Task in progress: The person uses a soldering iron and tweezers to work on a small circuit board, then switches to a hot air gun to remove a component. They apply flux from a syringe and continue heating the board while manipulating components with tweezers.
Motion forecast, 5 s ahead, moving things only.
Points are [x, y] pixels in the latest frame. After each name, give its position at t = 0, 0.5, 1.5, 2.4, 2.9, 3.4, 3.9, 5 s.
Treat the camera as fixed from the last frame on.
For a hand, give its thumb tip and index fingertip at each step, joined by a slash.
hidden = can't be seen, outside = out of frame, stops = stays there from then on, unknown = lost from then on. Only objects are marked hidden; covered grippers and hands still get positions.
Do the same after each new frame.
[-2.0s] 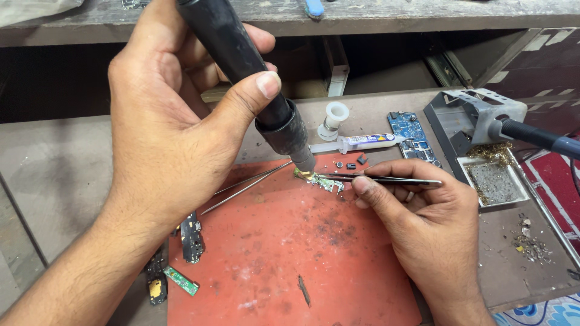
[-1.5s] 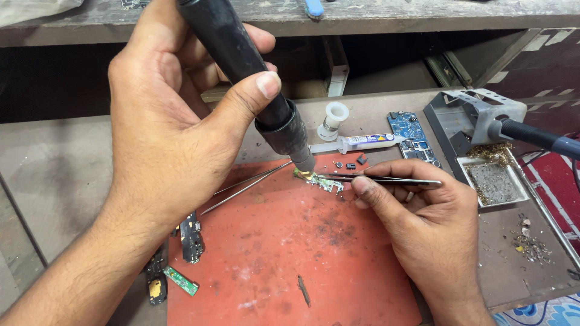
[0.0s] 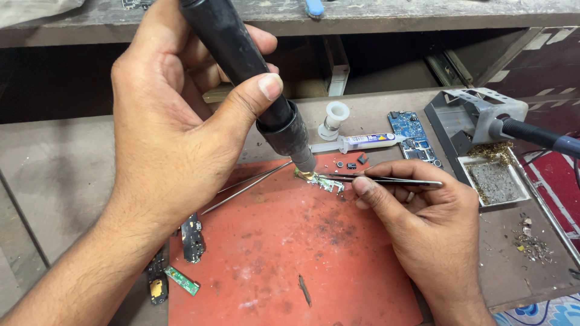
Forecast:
black hot air gun: [252, 81] [251, 80] [251, 79] [250, 78] [253, 80] [250, 79] [266, 85] [264, 86]
dark metal tweezers: [381, 180] [380, 179] [399, 171] [409, 180] [415, 182] [417, 182] [406, 189] [403, 189]
left hand: [272, 78]/[239, 17] [272, 78]/[239, 9] [272, 76]/[239, 14] [268, 72]/[235, 12] [273, 73]/[240, 12] [270, 72]/[240, 14] [290, 90]/outside [288, 88]/outside
right hand: [364, 183]/[367, 169] [364, 182]/[366, 170] [378, 172]/[382, 161] [388, 182]/[392, 170] [396, 183]/[401, 173] [398, 184]/[403, 174] [389, 192]/[393, 180] [385, 194]/[390, 182]

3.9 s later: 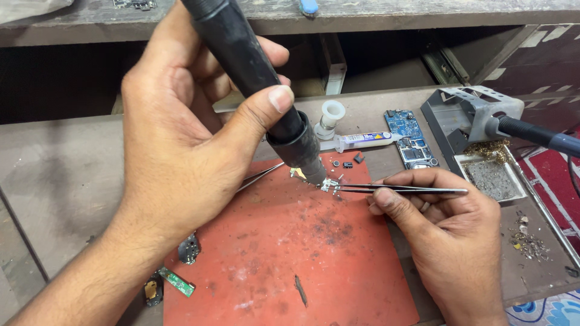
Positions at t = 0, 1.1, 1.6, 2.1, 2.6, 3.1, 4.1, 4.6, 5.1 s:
black hot air gun: [259, 87] [257, 87] [259, 88] [258, 89] [259, 88] [256, 85] [256, 83] [247, 78] [245, 79]
dark metal tweezers: [402, 189] [399, 189] [399, 190] [400, 189] [401, 189] [427, 182] [442, 182] [404, 187] [406, 187]
left hand: [283, 91]/outside [281, 90]/outside [282, 91]/outside [282, 92]/outside [282, 91]/outside [279, 88]/outside [278, 82]/[245, 18] [265, 73]/[233, 14] [266, 74]/[232, 11]

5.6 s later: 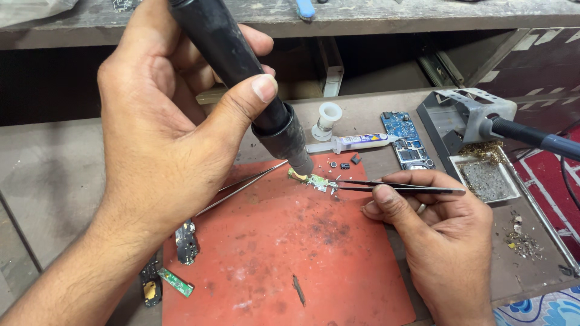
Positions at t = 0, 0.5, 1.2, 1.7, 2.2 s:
black hot air gun: [246, 81] [248, 83] [253, 87] [256, 88] [261, 90]
left hand: [267, 79]/[233, 13] [269, 82]/[237, 14] [275, 90]/[242, 10] [278, 91]/outside [281, 95]/outside
right hand: [384, 191]/[389, 179] [389, 188]/[396, 178] [392, 187]/[398, 179] stops

